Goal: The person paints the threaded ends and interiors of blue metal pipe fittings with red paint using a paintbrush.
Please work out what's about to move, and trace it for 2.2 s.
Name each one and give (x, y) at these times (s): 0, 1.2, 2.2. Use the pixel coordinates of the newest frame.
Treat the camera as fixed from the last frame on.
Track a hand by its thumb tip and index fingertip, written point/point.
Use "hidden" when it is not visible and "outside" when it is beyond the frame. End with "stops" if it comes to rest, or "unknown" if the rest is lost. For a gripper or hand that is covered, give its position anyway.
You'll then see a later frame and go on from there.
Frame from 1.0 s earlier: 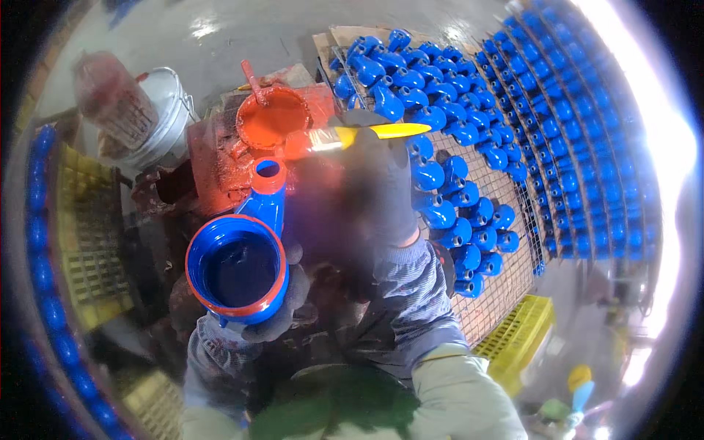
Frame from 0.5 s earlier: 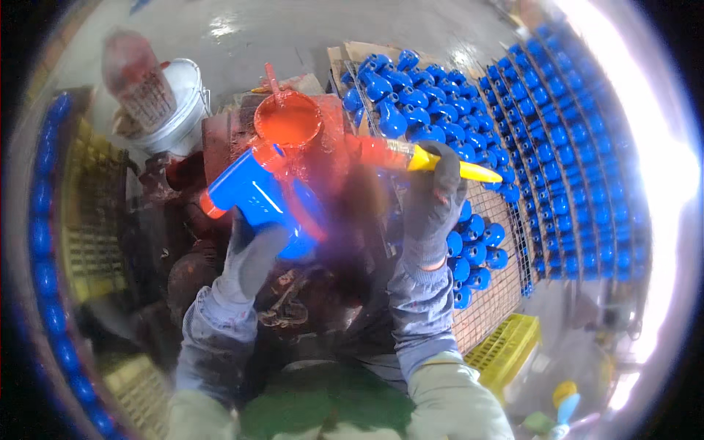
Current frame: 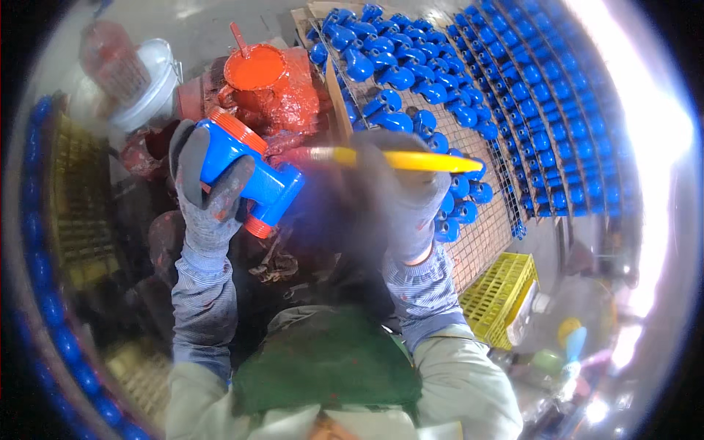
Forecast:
blue pipe fitting with red ends: (251, 174) (250, 206) (85, 415)
yellow-handled paintbrush: (368, 158) (343, 204) (330, 216)
left hand: (248, 183)/(241, 157) (256, 222)/(246, 196) unknown
right hand: (362, 161)/(362, 145) (327, 212)/(324, 205) (342, 212)/(327, 209)

